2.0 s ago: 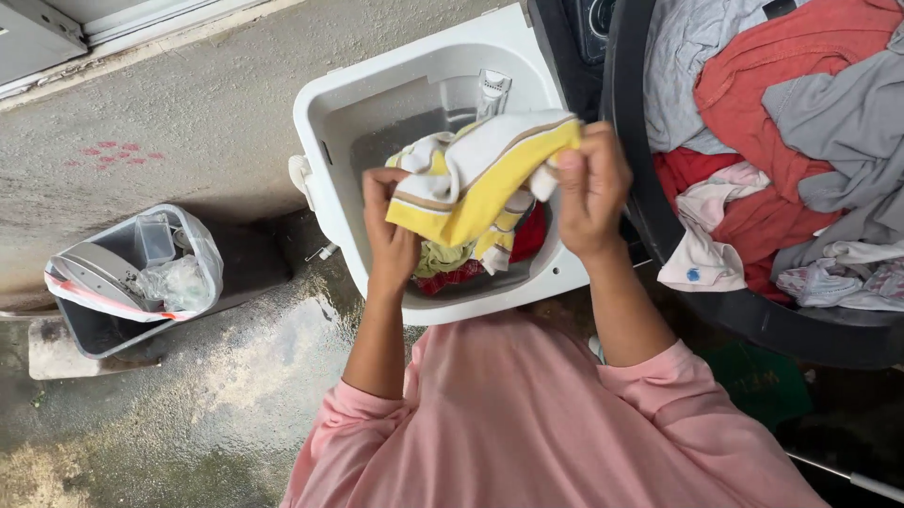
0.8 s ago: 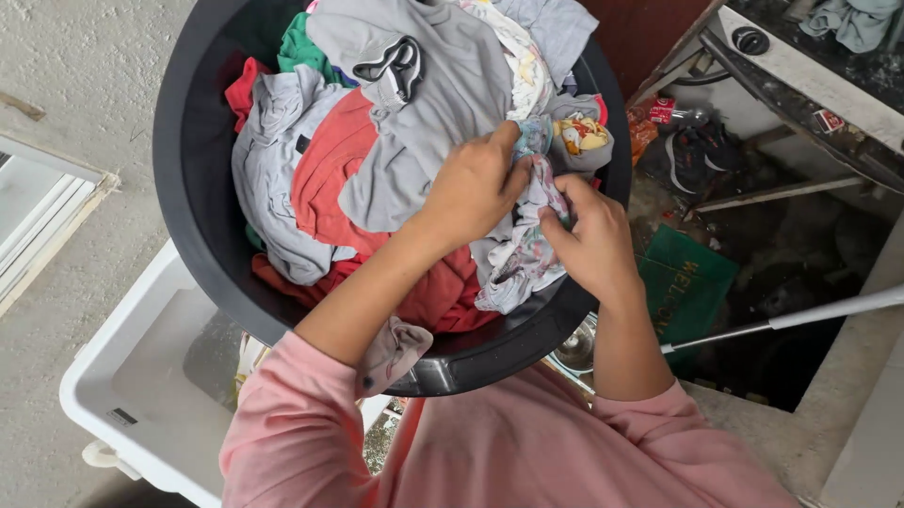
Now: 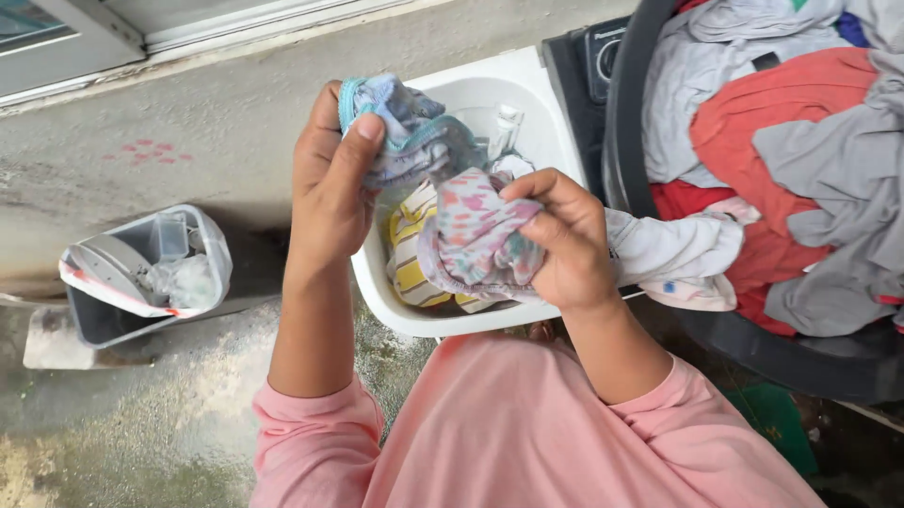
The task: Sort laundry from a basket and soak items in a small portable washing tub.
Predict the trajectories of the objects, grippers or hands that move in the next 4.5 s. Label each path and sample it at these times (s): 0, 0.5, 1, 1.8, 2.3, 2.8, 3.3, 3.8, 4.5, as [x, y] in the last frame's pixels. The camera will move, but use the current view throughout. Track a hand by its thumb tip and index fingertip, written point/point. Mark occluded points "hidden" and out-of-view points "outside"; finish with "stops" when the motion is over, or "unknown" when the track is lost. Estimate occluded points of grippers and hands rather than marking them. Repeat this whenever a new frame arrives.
pink floral underwear: [477, 233] [425, 215] [442, 195] [442, 195] [442, 195] [442, 195] hidden hidden hidden
yellow animal-print shorts: hidden hidden hidden outside outside [725, 354] [463, 238] [517, 217] hidden
left hand: [369, 126]/[383, 111] [385, 171]/[381, 152] [452, 192]/[456, 178] outside outside [625, 421]/[705, 246] [369, 236]/[423, 228] [484, 213]/[471, 173] outside
right hand: [530, 218]/[513, 196] [444, 179]/[438, 164] [466, 238]/[459, 209] outside outside [666, 363]/[667, 314] [534, 214]/[512, 166] [558, 234]/[586, 183] outside

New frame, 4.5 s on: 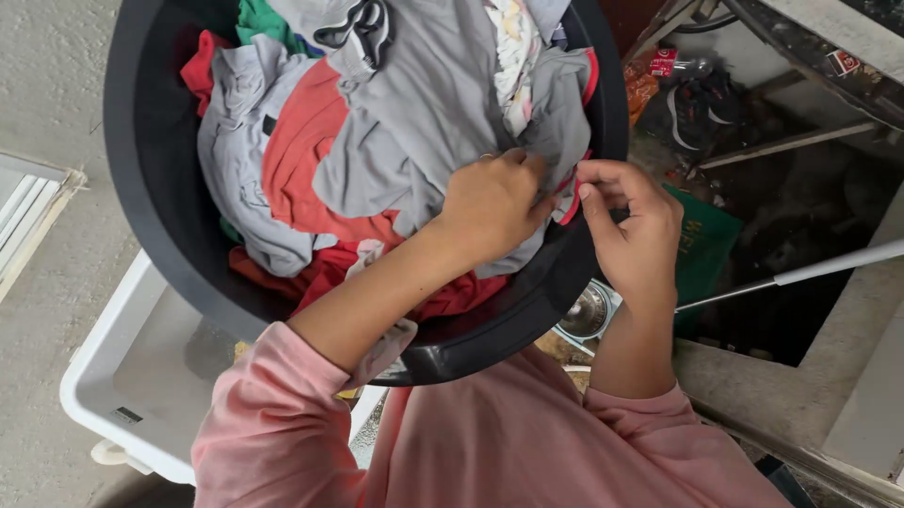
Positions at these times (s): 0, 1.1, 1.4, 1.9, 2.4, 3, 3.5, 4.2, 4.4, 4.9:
gray tank top with red trim: [561, 127] [76, 502] outside [156, 433] [224, 428] [182, 471] [182, 483] [128, 492] [132, 480] [108, 491]
left hand: [551, 202]/[537, 174] outside outside [138, 465]/[118, 438] [107, 485]/[124, 447] [106, 480]/[123, 452] outside/[110, 493] [117, 495]/[118, 494] outside outside
right hand: [585, 184]/[586, 165] [198, 495]/[170, 450] [106, 468]/[119, 452] [77, 430]/[40, 451] [258, 402]/[247, 393] [230, 383]/[220, 380] [197, 394]/[182, 408] outside/[92, 486] [227, 440]/[185, 409] [88, 395]/[88, 389]

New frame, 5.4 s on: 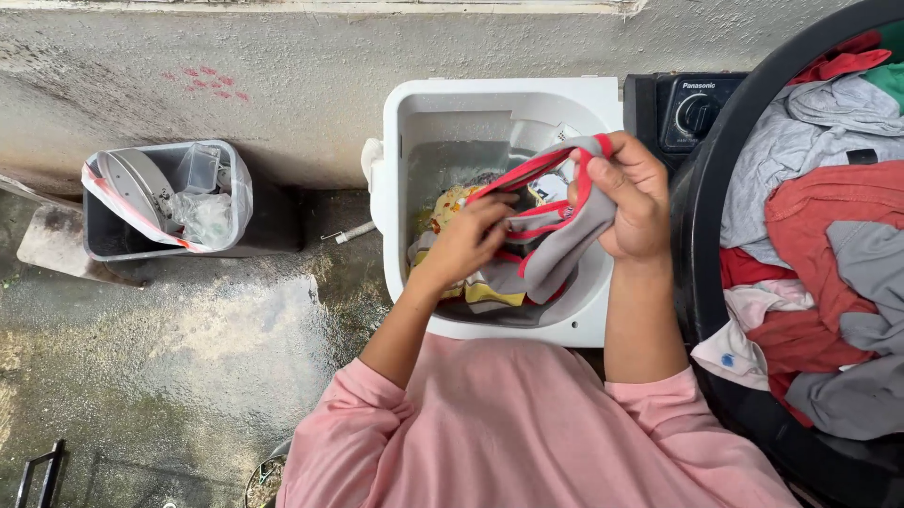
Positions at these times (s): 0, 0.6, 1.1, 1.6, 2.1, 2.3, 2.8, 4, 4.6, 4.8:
gray tank top with red trim: [554, 219] [520, 270] [554, 213] [800, 298] [800, 298] [800, 298] hidden hidden hidden hidden
gray polo shirt with dark trim: [864, 317] [864, 317] [864, 317] [864, 317] outside outside [679, 111] [397, 203] [474, 193] [493, 214]
left hand: [505, 232]/[508, 208] [482, 299]/[465, 282] [498, 192]/[490, 198] [811, 266]/[830, 253] outside outside outside [325, 195]/[330, 170] [507, 211]/[464, 151] [481, 196]/[480, 179]
right hand: [587, 172]/[578, 166] [525, 258]/[525, 235] [622, 186]/[619, 184] [832, 282]/[869, 253] outside outside [726, 256]/[701, 186] [480, 186]/[457, 160] [554, 147]/[472, 136] [539, 196]/[484, 155]

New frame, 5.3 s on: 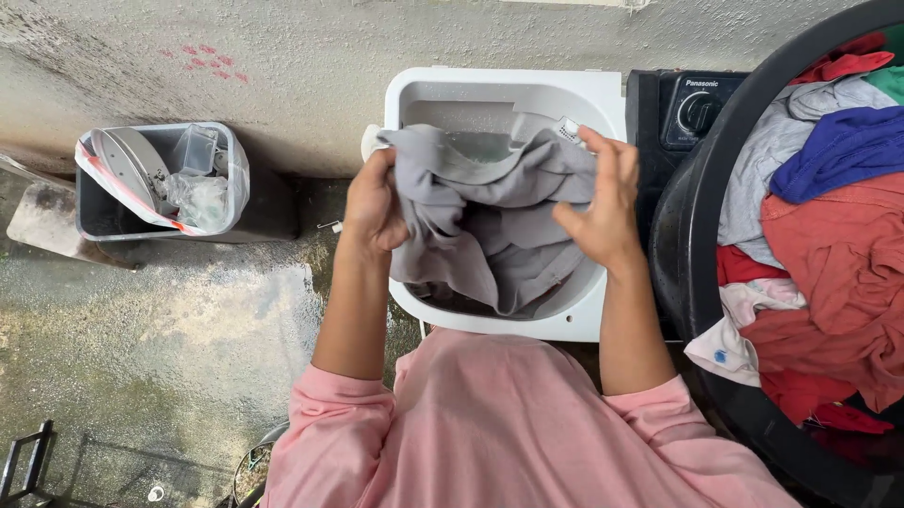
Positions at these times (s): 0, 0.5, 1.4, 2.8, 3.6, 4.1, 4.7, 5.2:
gray polo shirt with dark trim: [487, 212] [468, 223] [496, 209] [503, 220] [506, 208] [504, 204] [482, 216] [513, 212]
left hand: [395, 149]/[426, 144] [448, 231]/[460, 220] [448, 172]/[457, 153] [472, 248]/[515, 207] [435, 189]/[445, 182] [484, 223]/[463, 154] [500, 203]/[513, 184] [446, 221]/[479, 200]
right hand: [572, 193]/[586, 136] [475, 265]/[477, 229] [537, 210]/[524, 156] [532, 204]/[530, 155] [614, 149]/[602, 156] [544, 162]/[537, 136] [497, 226]/[513, 148] [561, 139]/[583, 150]

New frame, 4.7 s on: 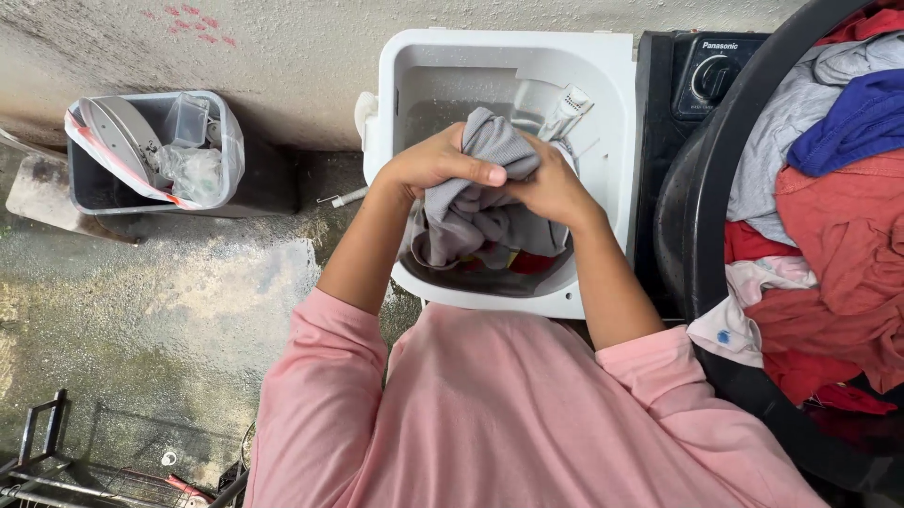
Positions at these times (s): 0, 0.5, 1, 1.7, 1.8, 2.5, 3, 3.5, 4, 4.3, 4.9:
gray polo shirt with dark trim: [477, 190] [509, 186] [465, 195] [459, 214] [456, 210] [478, 199] [464, 209] [471, 198] [510, 255] stops
royal blue garment: [852, 123] [852, 123] [852, 123] [852, 123] [852, 123] [852, 123] [852, 123] [852, 123] [852, 123] [883, 100] [504, 213]
left hand: [496, 176]/[511, 155] [438, 196]/[474, 173] [449, 195]/[481, 162] [428, 211]/[453, 174] [424, 199]/[450, 171] [436, 230]/[473, 189] [442, 233]/[467, 199] [432, 165]/[430, 135] [735, 175]/[753, 166] [814, 148]/[822, 130] [483, 195]/[526, 151]
right hand: [494, 200]/[510, 115] [562, 103]/[586, 116] [483, 193]/[507, 140] [498, 164]/[503, 147] [507, 168]/[516, 148] [545, 165]/[512, 149] [545, 185]/[537, 196] [656, 140]/[642, 150] [731, 223]/[746, 213] [768, 267]/[790, 256] [570, 220]/[572, 197]

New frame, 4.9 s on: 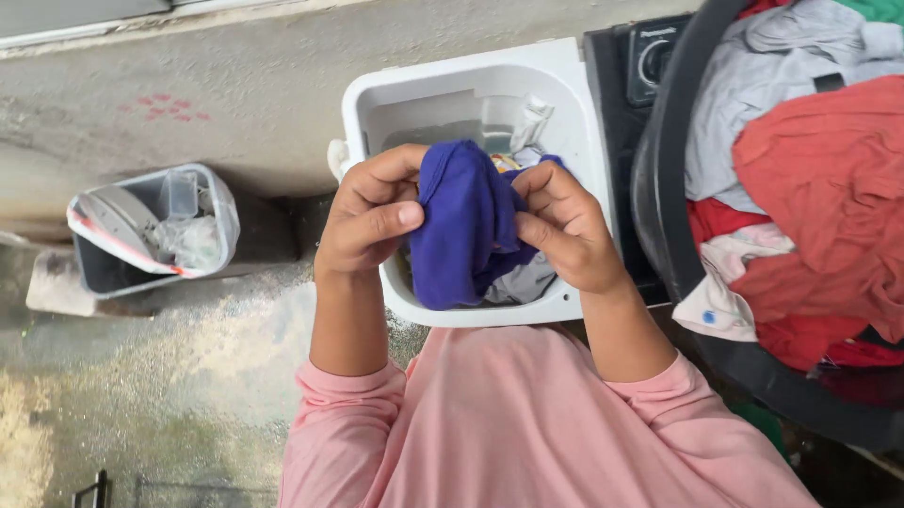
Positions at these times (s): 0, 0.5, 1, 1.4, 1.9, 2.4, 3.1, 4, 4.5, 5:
royal blue garment: [466, 223] [442, 220] [474, 178] [513, 155] stops
coral red shirt: [826, 198] [826, 198] [826, 198] [826, 198] [828, 190] [875, 234] [555, 164] [366, 216] [450, 191] [462, 223]
left hand: [412, 213]/[450, 167] [346, 250]/[366, 242] [418, 193]/[389, 147] [682, 202]/[698, 189] [856, 216]/[870, 198] outside [476, 166]/[547, 123] [266, 170]/[269, 178] [385, 196]/[388, 184] [409, 240]/[431, 191]
right hand: [519, 220]/[516, 199] [493, 181]/[482, 150] [510, 183]/[525, 163] [665, 251]/[670, 234] [869, 314]/outside outside [674, 191]/[689, 177] [312, 233]/[303, 202] [467, 145]/[423, 129] [493, 192]/[468, 192]

